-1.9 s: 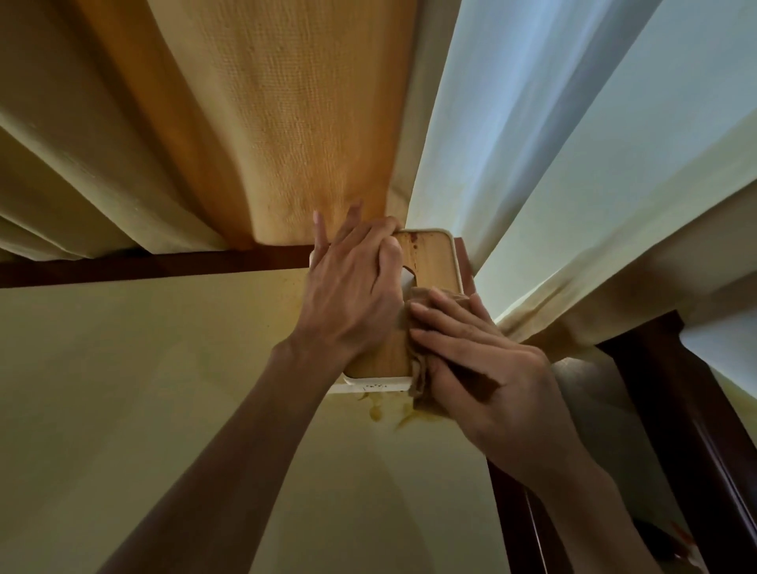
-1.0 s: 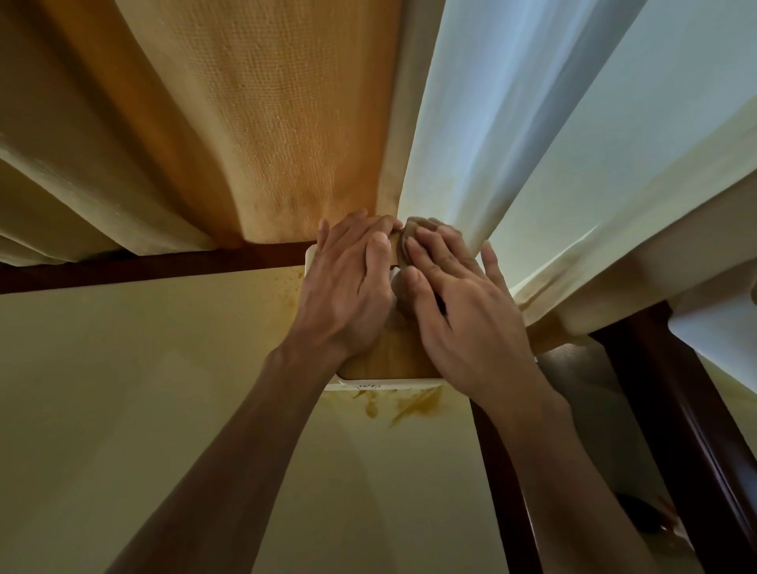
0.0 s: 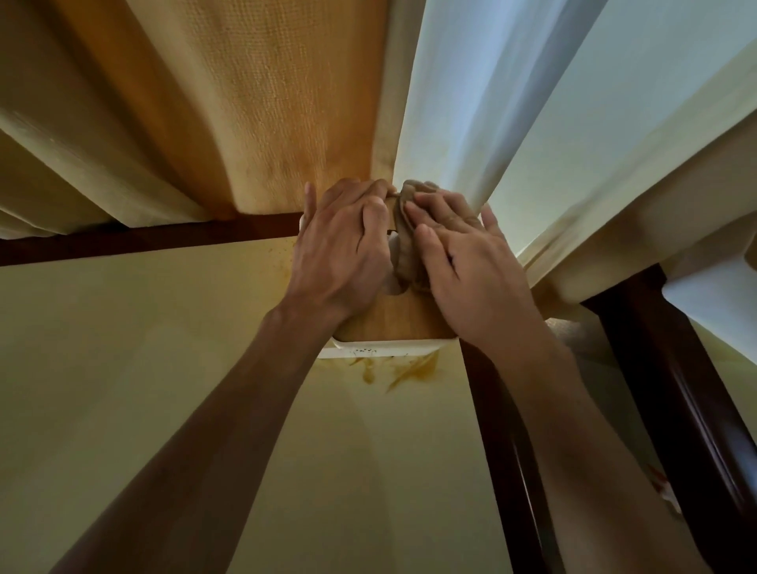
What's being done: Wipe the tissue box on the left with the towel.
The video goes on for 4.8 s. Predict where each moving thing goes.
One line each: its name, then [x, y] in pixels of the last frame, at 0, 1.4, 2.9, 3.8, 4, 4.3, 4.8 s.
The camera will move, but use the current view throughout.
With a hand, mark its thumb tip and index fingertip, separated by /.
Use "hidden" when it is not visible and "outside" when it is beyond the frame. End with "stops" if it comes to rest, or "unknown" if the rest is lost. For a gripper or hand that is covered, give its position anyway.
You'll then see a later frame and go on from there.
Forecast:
brown towel: [426, 232] [433, 321] [431, 270] [420, 334] [421, 328] [419, 314] [422, 272]
left hand: [369, 198]/[391, 196] [365, 197]/[393, 194] [348, 218]/[367, 230] [327, 151]/[340, 180] [319, 200]/[345, 197] [348, 231]/[370, 211] [367, 226]/[376, 207]
right hand: [425, 223]/[406, 202] [440, 362]/[430, 314] [438, 221]/[444, 204] [437, 298]/[433, 267] [432, 307]/[443, 273] [411, 339]/[427, 284] [430, 255]/[412, 221]

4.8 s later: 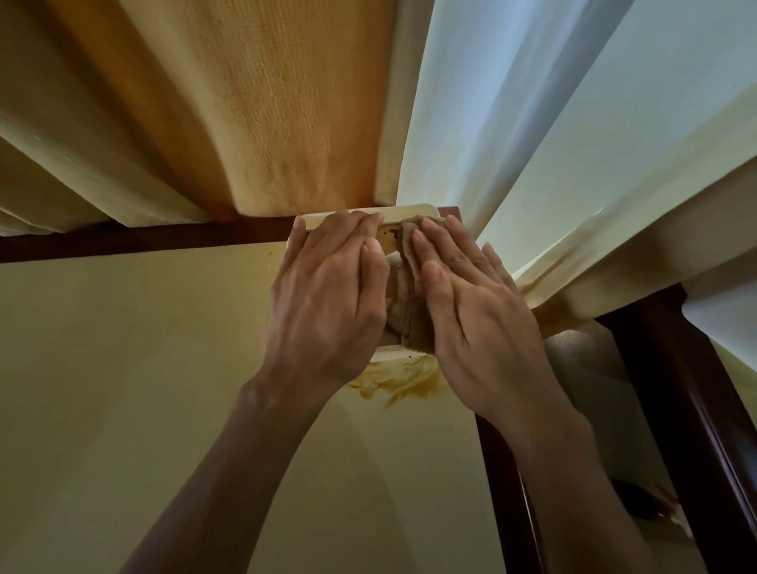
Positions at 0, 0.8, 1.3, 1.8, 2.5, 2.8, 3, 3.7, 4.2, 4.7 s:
brown towel: [423, 284] [422, 284] [428, 336] [425, 295] [421, 290] [422, 289] [435, 295] [411, 342] [431, 338] [436, 314]
left hand: [366, 234]/[378, 213] [379, 240]/[382, 216] [378, 236]/[383, 215] [377, 233]/[384, 213] [372, 230]/[387, 214] [354, 220]/[366, 186] [307, 262]/[292, 218] [325, 191]/[344, 201] [391, 178]/[383, 213] [379, 206]/[372, 187]
right hand: [433, 267]/[416, 229] [418, 281]/[418, 239] [442, 354]/[433, 309] [428, 297]/[430, 254] [430, 281]/[427, 242] [436, 257]/[429, 230] [443, 221]/[442, 206] [434, 298]/[430, 263] [427, 280]/[437, 260] [392, 356]/[412, 292]

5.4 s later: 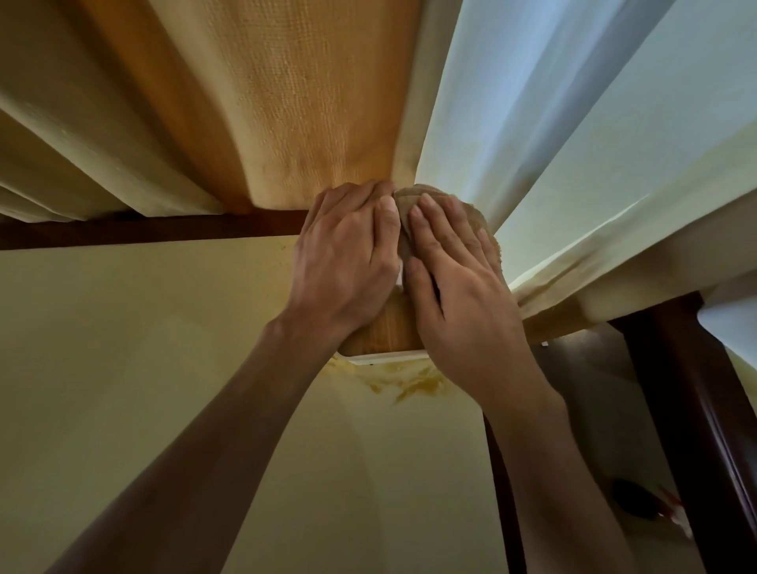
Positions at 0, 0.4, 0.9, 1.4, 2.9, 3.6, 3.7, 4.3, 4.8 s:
white tissue box with wooden lid: [394, 273] [395, 274] [389, 275] [392, 273] [390, 275] [387, 288] [386, 289] [406, 284] [410, 283]
brown towel: [447, 234] [451, 315] [441, 256] [450, 308] [444, 258] [423, 235] [417, 244] [400, 220] [395, 220]
left hand: [380, 193]/[390, 185] [377, 191]/[389, 181] [372, 194]/[383, 183] [371, 193]/[390, 185] [384, 194]/[397, 188] [383, 213]/[377, 191] [375, 225]/[364, 193] [378, 222]/[377, 173] [372, 206]/[369, 200]
right hand: [416, 255]/[418, 205] [435, 356]/[438, 298] [420, 269]/[421, 223] [433, 338]/[437, 281] [422, 269]/[422, 225] [406, 255]/[422, 225] [394, 279]/[426, 234] [420, 255]/[390, 212] [393, 247]/[406, 218]

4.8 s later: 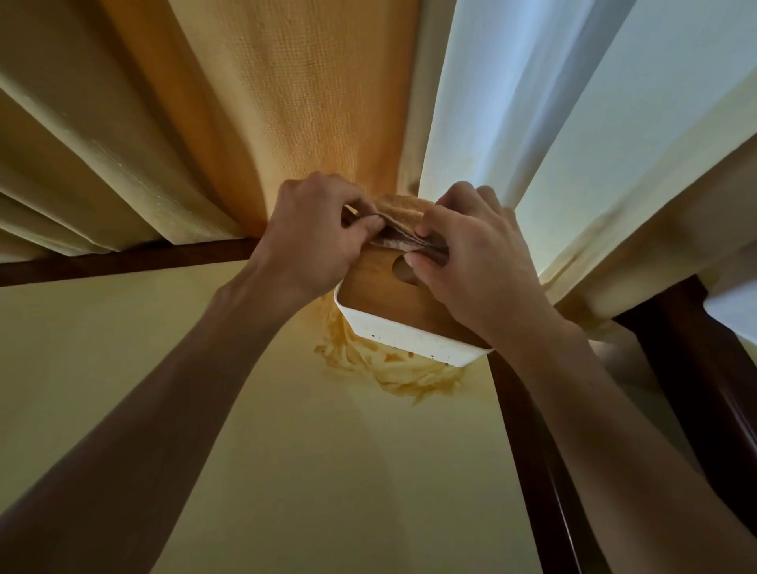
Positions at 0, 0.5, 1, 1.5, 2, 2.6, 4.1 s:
white tissue box with wooden lid: [420, 288] [420, 288] [420, 288] [420, 288] [413, 287] [366, 285] [368, 274]
brown towel: [407, 225] [418, 214] [485, 198] [516, 287] [500, 282] [440, 271] [439, 238]
left hand: [385, 213]/[382, 208] [378, 209]/[397, 194] [445, 169]/[471, 149] [503, 240]/[529, 238] [489, 248]/[514, 232] [421, 247]/[440, 223] [455, 222]/[439, 202]
right hand: [406, 249]/[416, 224] [428, 218]/[427, 211] [527, 208]/[522, 192] [516, 311]/[520, 299] [472, 313]/[485, 292] [479, 241]/[472, 219] [464, 224]/[461, 196]

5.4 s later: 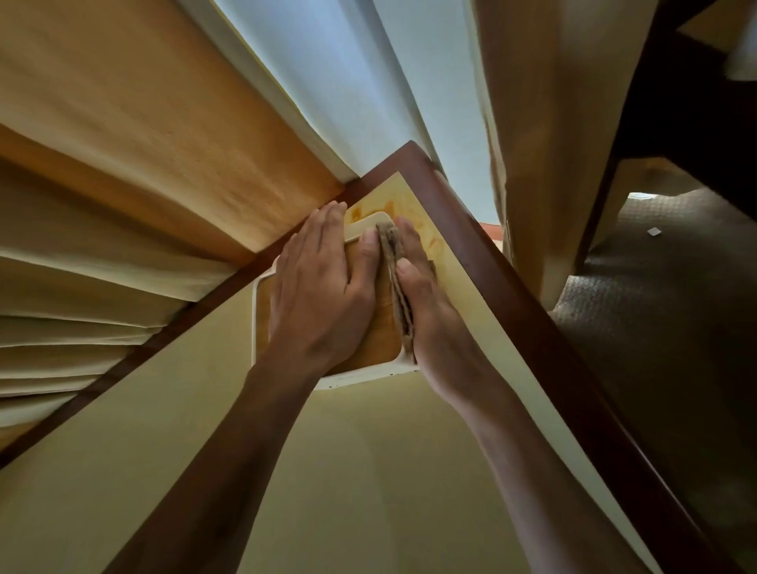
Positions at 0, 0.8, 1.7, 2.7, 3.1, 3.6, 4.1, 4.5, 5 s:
brown towel: [402, 284] [413, 335] [411, 345] [378, 225] [392, 255] [407, 339] [392, 247] [395, 253] [410, 319]
left hand: [370, 231]/[346, 196] [373, 231]/[346, 194] [373, 230]/[349, 197] [310, 284]/[274, 257] [309, 262]/[273, 221] [311, 183]/[290, 149] [344, 200]/[321, 166] [345, 197]/[317, 162] [347, 195]/[316, 160]
right hand: [403, 256]/[399, 211] [417, 307]/[406, 255] [417, 321]/[412, 267] [362, 198]/[341, 199] [392, 223]/[369, 208] [413, 334]/[432, 264] [388, 216]/[399, 179] [395, 220]/[406, 180] [409, 298]/[429, 242]

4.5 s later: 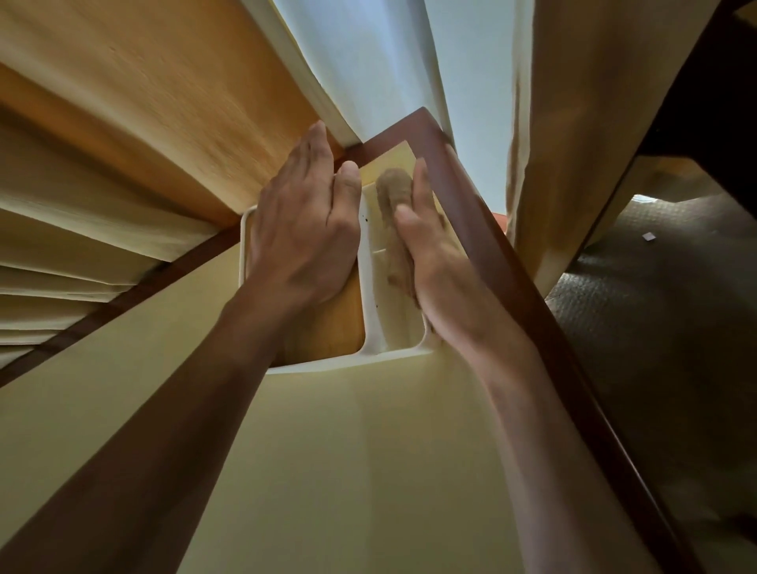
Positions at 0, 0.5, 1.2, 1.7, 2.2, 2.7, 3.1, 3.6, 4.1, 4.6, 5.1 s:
white tissue box with wooden lid: [335, 276] [332, 275] [329, 275] [332, 270] [332, 272] [333, 273] [334, 274] [330, 281] [314, 280] [317, 259] [321, 267]
brown towel: [397, 231] [408, 306] [402, 280] [398, 243] [402, 259] [402, 246] [406, 216] [401, 220] [404, 294] [390, 317] [394, 330]
left hand: [348, 161]/[318, 117] [350, 158]/[317, 113] [361, 160]/[322, 115] [367, 166]/[326, 115] [364, 163]/[328, 122] [362, 175]/[336, 128] [356, 165]/[330, 120] [305, 223]/[247, 209] [297, 191]/[273, 155] [345, 168]/[348, 132] [370, 170]/[365, 137]
right hand: [402, 193]/[418, 148] [409, 283]/[437, 222] [404, 252]/[424, 201] [402, 204]/[419, 171] [412, 228]/[417, 191] [405, 209]/[409, 177] [368, 168]/[357, 203] [376, 168]/[368, 213] [407, 241]/[375, 259] [403, 295]/[417, 245] [406, 308]/[418, 245]

